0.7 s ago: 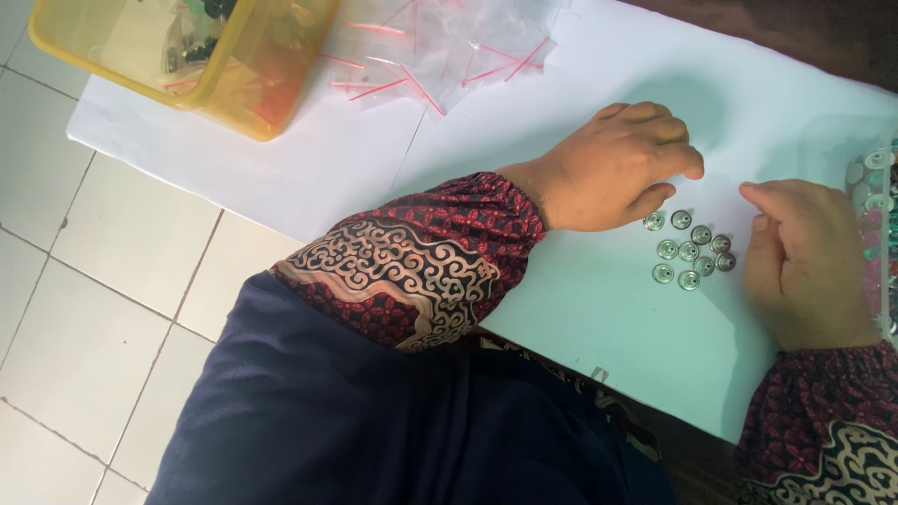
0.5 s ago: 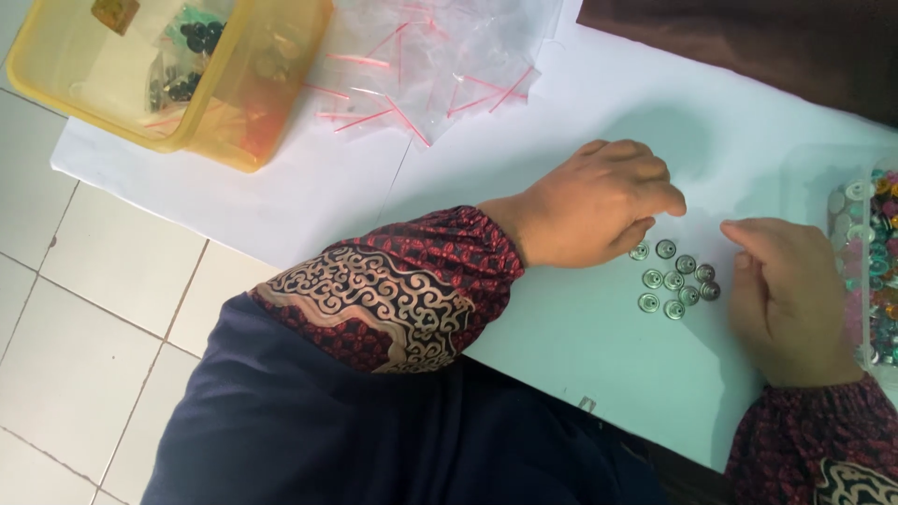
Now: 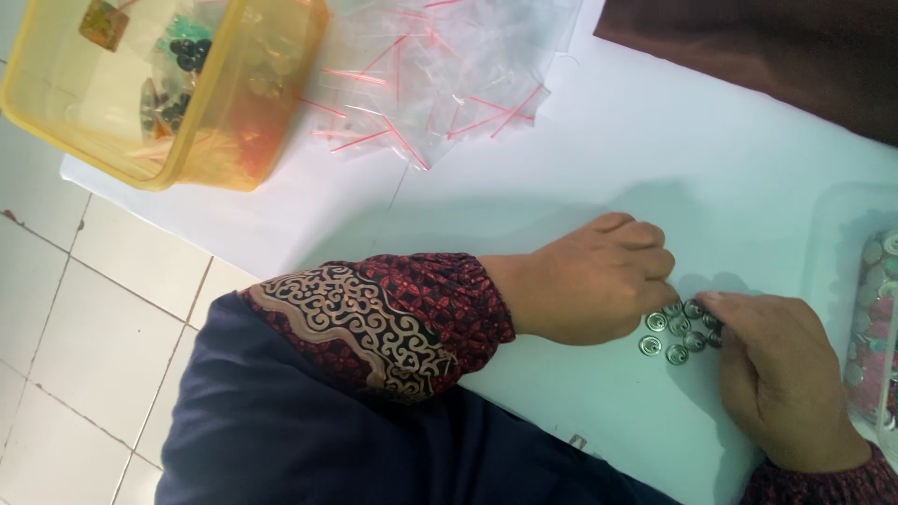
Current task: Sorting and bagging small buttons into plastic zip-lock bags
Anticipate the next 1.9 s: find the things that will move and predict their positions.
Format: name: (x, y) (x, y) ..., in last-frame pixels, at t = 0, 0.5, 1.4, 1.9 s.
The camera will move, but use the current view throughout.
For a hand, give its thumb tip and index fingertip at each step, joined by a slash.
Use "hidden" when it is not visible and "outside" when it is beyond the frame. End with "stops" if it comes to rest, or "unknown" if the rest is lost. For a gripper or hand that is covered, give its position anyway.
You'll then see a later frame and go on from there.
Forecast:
small clear zip-lock bag: hidden hidden (796, 262) (760, 258)
left hand: (642, 296)/(657, 299) (606, 209)/(608, 204) (729, 226)/(748, 223) (713, 250)/(753, 202)
right hand: (734, 329)/(704, 304) (731, 318)/(712, 302) (790, 288)/(838, 218) (765, 265)/(754, 267)

